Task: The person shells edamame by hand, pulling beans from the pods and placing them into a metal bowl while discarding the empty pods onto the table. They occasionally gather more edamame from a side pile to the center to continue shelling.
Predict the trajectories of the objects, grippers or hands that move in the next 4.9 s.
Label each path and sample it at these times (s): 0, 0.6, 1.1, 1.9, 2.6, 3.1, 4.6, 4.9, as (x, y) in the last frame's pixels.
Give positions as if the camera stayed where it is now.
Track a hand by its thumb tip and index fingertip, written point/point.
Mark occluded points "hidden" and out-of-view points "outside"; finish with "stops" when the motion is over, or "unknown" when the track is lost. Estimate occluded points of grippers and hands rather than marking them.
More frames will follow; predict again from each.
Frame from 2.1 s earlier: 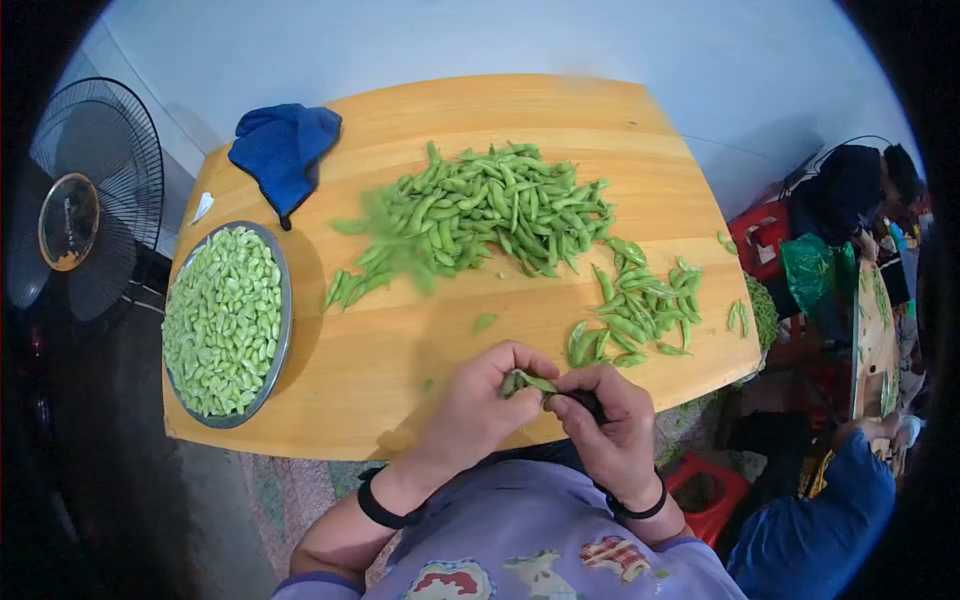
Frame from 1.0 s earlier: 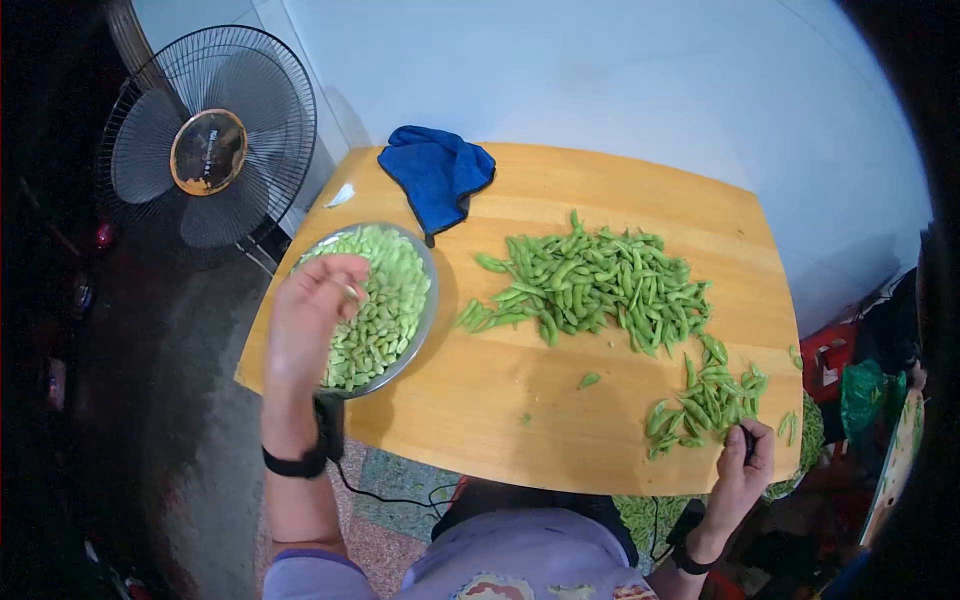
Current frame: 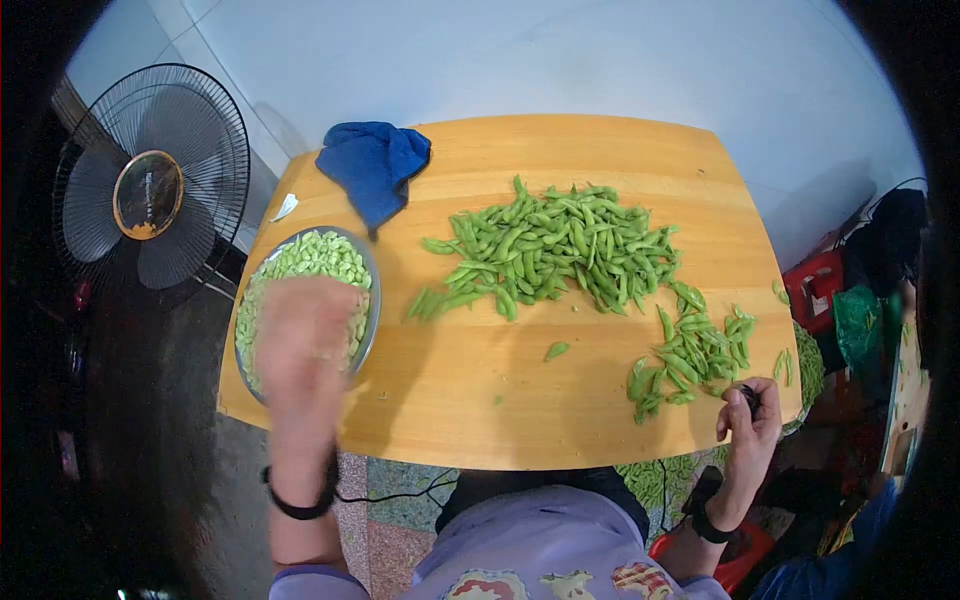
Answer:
small black shelling tool: (749, 399) (683, 424) (664, 409) (658, 417) (671, 423) (654, 425) (719, 392) (685, 398)
green edamame pod: hidden (522, 328) (634, 405) (630, 410) (651, 406) (640, 398) hidden hidden
left hand: (337, 313)/(341, 291) (511, 337)/(507, 328) (634, 386)/(636, 379) (638, 391)/(638, 390) (649, 397)/(646, 399) (632, 388)/(641, 385) (557, 284)/(546, 272) (593, 297)/(589, 295)
right hand: (735, 391)/(742, 389) (667, 435)/(660, 422) (649, 419)/(637, 401) (631, 424)/(638, 409) (646, 421)/(654, 409) (636, 418)/(649, 409) (705, 388)/(715, 353) (669, 400)/(663, 386)

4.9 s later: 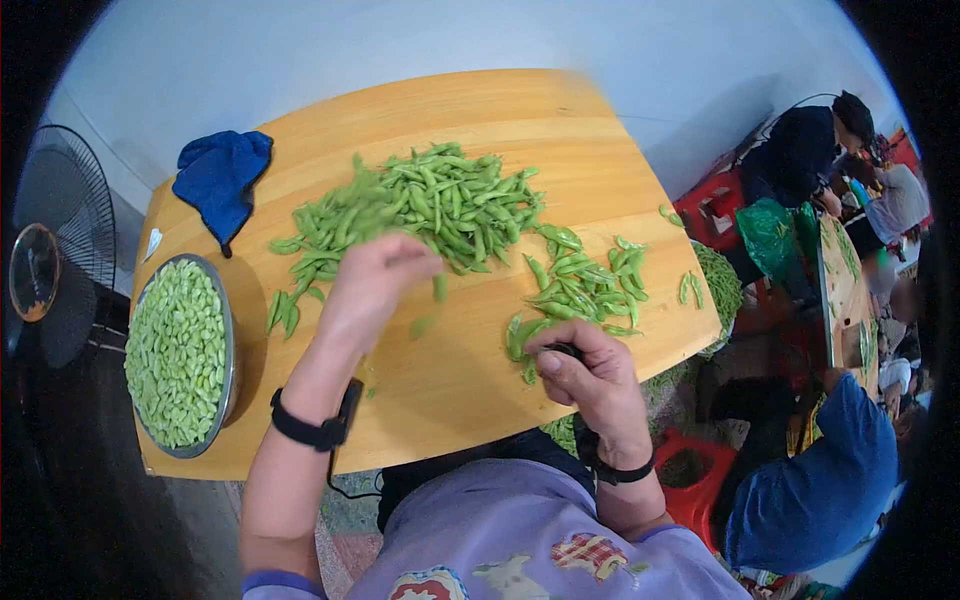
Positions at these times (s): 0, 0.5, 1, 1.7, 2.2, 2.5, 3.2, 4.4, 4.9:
small black shelling tool: (562, 352) (567, 361) (570, 373) (575, 378) (569, 367) (554, 386) (635, 336) (505, 373) (524, 384)
green edamame pod: (438, 283) (527, 354) (533, 371) (534, 367) (525, 356) (518, 357) hidden hidden hidden
green edamame pod: hidden hidden hidden hidden hidden hidden (353, 289) (468, 354) (483, 373)
left hand: (434, 262)/(431, 260) (526, 334)/(521, 330) (528, 349)/(526, 349) (532, 364)/(527, 365) (503, 353)/(512, 347) (521, 372)/(513, 368) (341, 286)/(350, 276) (467, 355)/(471, 354) (479, 349)/(480, 360)
right hand: (542, 359)/(532, 344) (543, 372)/(532, 357) (542, 381)/(540, 365) (547, 385)/(547, 377) (539, 370)/(539, 365) (524, 385)/(533, 375) (614, 334)/(630, 290) (481, 378)/(477, 368) (507, 402)/(489, 382)

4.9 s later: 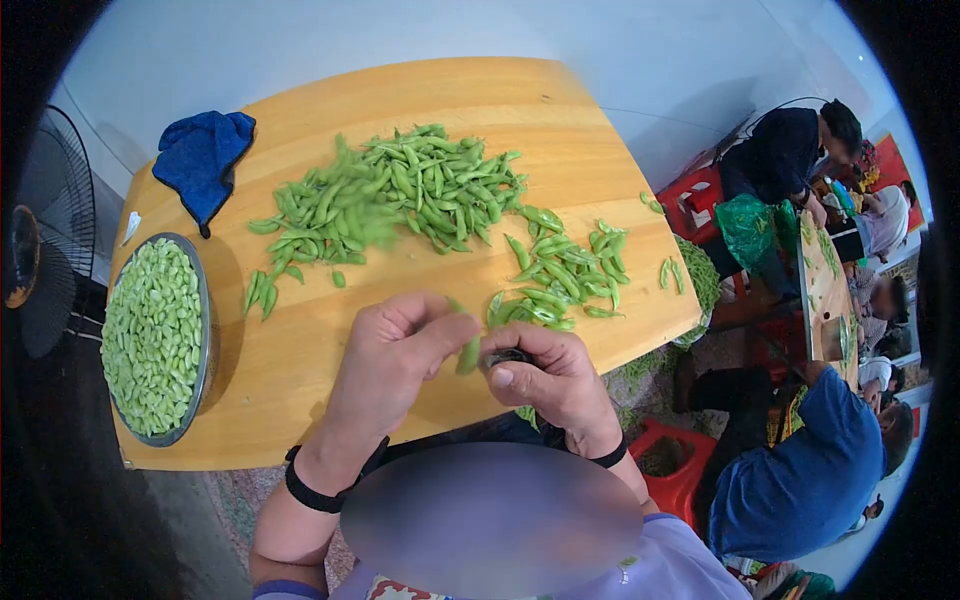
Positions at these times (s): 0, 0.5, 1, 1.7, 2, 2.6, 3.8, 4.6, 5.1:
small black shelling tool: (510, 357) (522, 369) (528, 366) (525, 343) (507, 354) (510, 343) (476, 360) (468, 359) (474, 376)
green edamame pod: (468, 345) (480, 353) (486, 372) (486, 345) (478, 309) (471, 304) (443, 340) (434, 390) (430, 383)
left hand: (464, 320)/(464, 332) (485, 337)/(473, 347) (478, 330)/(480, 352) (465, 322)/(473, 336) (477, 325)/(481, 330) (455, 324)/(461, 315) (460, 366)/(478, 352) (412, 344)/(417, 351) (422, 382)/(425, 367)
right hand: (493, 375)/(473, 355) (491, 385)/(487, 371) (513, 393)/(497, 389) (511, 347)/(506, 350) (481, 349)/(487, 341) (481, 335)/(484, 330) (454, 371)/(453, 338) (445, 383)/(433, 373) (443, 391)/(443, 382)

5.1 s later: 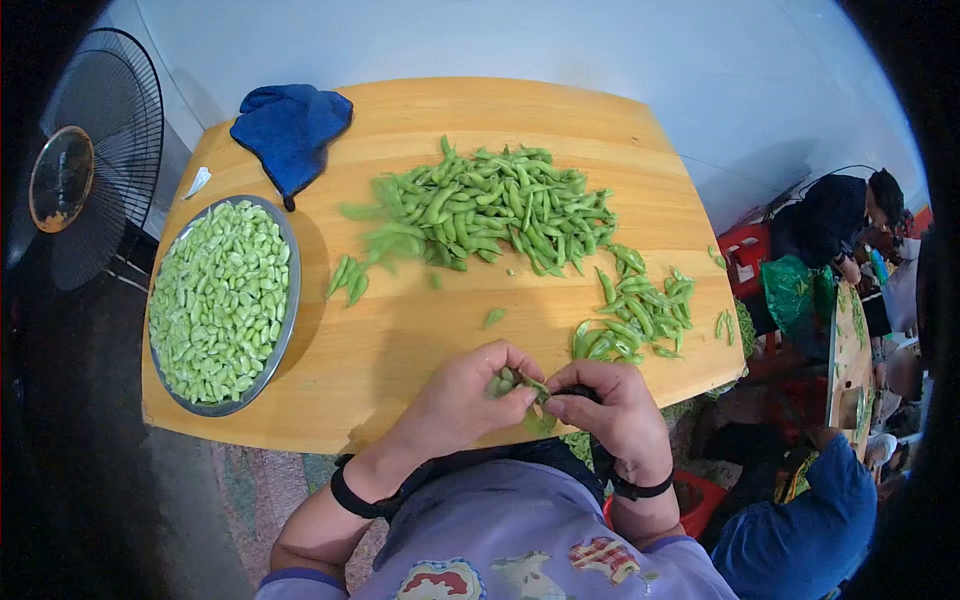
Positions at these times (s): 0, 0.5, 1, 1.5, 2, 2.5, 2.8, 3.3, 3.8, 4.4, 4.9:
small black shelling tool: (579, 394) (675, 352) (647, 351) (647, 367) (636, 377) (640, 384) (631, 384) (638, 387) (639, 390) (641, 390) (629, 393)
green edamame pod: hidden hidden (529, 307) (610, 341) (611, 356) (609, 374) (606, 369) (600, 372) (607, 385) (597, 375) (594, 385)
handful of shelled beans: (502, 382) hidden hidden hidden (568, 338) (566, 354) (560, 356) (554, 366) hidden hidden (542, 383)
left hand: (529, 394)/(533, 381) (445, 275)/(424, 277) (558, 324)/(561, 315) (604, 332)/(608, 329) (606, 356)/(611, 346) (601, 373)/(613, 366) (601, 368)/(611, 361) (594, 380)/(588, 370) (594, 394)/(595, 381) (583, 364)/(582, 366) (579, 388)/(576, 383)
right hand: (550, 405)/(547, 397) (656, 353)/(662, 337) (626, 350)/(639, 318) (626, 376)/(624, 354) (612, 387)/(617, 366) (616, 397)/(613, 380) (607, 391)/(614, 372) (615, 401)/(612, 375) (613, 404)/(617, 384) (616, 401)/(617, 379) (605, 407)/(614, 383)

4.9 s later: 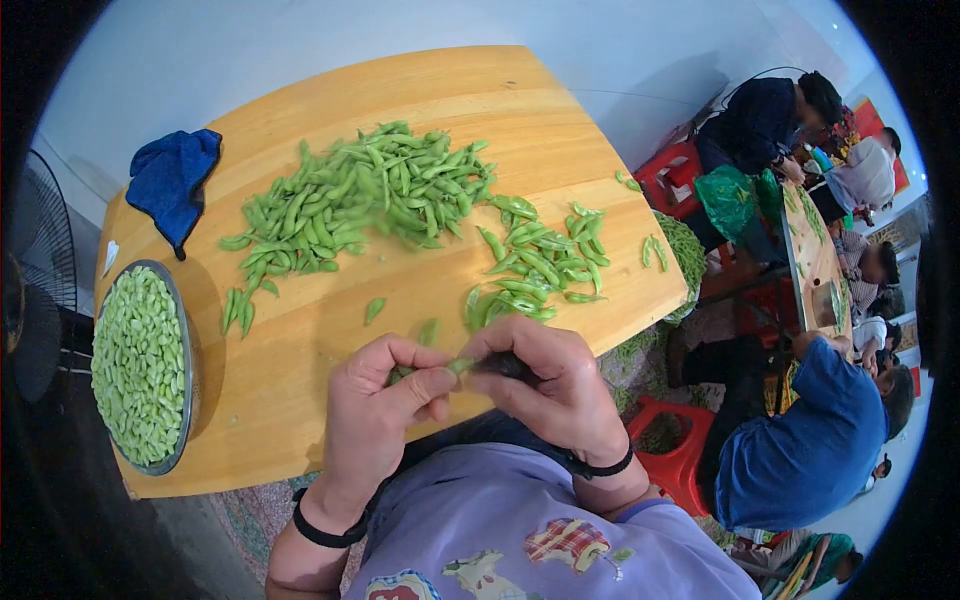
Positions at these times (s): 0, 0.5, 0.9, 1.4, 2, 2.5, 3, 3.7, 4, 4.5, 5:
small black shelling tool: (502, 366) (508, 360) (482, 339) (586, 299) (586, 308) (399, 441) (568, 409) (673, 418) (684, 428) (659, 413) (632, 320)
pile of empty edamame pods: (540, 258) (540, 258) (540, 258) (540, 258) (540, 258) (540, 258) (537, 257) (638, 228) (644, 216) stops
green edamame pod: (459, 364) (464, 383) (441, 335) hidden hidden hidden hidden hidden hidden hidden hidden
short green edamame pod: hidden hidden hidden hidden hidden hidden hidden (546, 189) (546, 189) (563, 238) (583, 300)
handful of shelled beans: (399, 375) (416, 375) (430, 375) (89, 375) hidden hidden hidden hidden hidden hidden hidden
left hand: (443, 371)/(440, 366) (435, 376)/(444, 382) (413, 322)/(440, 346) (99, 356)/(104, 347) (79, 330)/(74, 296) (300, 340)/(253, 282) (502, 393)/(494, 289) (662, 274)/(650, 201) (690, 264)/(673, 192) (530, 191)/(531, 179) (597, 276)/(589, 276)
right hand: (477, 387)/(480, 359) (480, 392)/(470, 370) (455, 344)/(468, 321) (566, 303)/(568, 264) (569, 309)/(565, 295) (396, 449)/(393, 428) (547, 419)/(546, 406) (655, 419)/(657, 413) (672, 427)/(671, 421) (643, 419)/(643, 407) (613, 329)/(616, 307)

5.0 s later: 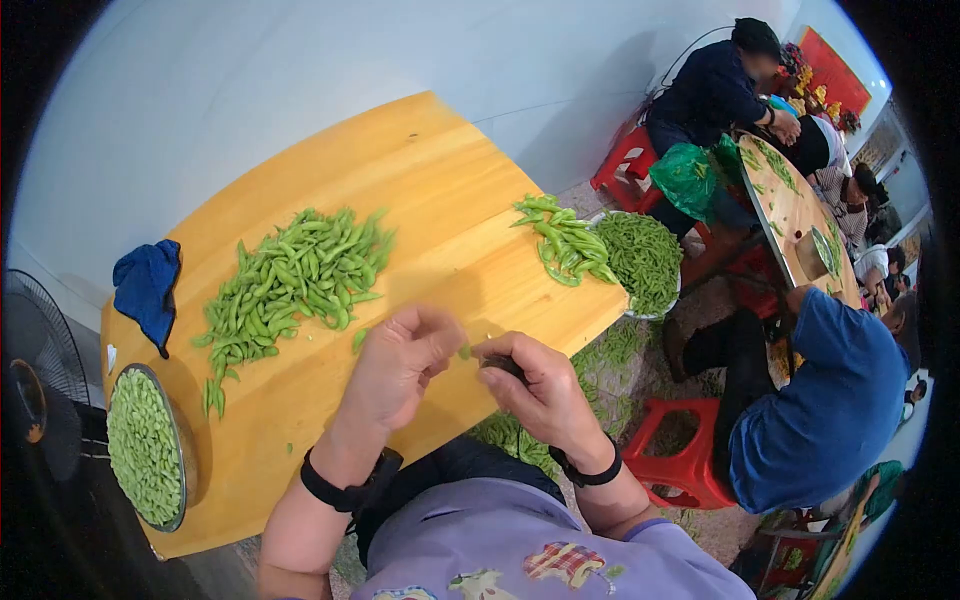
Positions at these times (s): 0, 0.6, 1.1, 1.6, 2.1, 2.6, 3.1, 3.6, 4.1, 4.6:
small black shelling tool: (504, 366) (483, 379) (471, 385) (476, 390) (466, 395) (479, 238) (320, 204) (338, 243) (414, 247) (487, 300)
pile of whole edamame pods: (294, 282) (294, 282) (294, 282) (294, 282) (294, 282) (294, 282) (295, 280) (270, 323) (309, 320) (277, 326)
short green edamame pod: (465, 351) (456, 367) (450, 375) (448, 361) (450, 385) (457, 248) (458, 222) stops
left hand: (456, 331)/(451, 332) (436, 348)/(430, 343) (430, 356)/(423, 349) (430, 364)/(425, 363) (425, 405)/(427, 392) (181, 307)/(181, 307) (237, 279)/(226, 286) (217, 249)/(212, 255) (313, 261)/(315, 240) (229, 232)/(217, 234)
right hand: (481, 379)/(485, 356) (456, 390)/(460, 372) (450, 391)/(450, 378) (445, 391)/(446, 382) (444, 413)/(439, 404) (461, 247)/(470, 256) (307, 212)/(317, 214) (317, 261)/(328, 252) (397, 257)/(398, 246) (463, 308)/(458, 302)

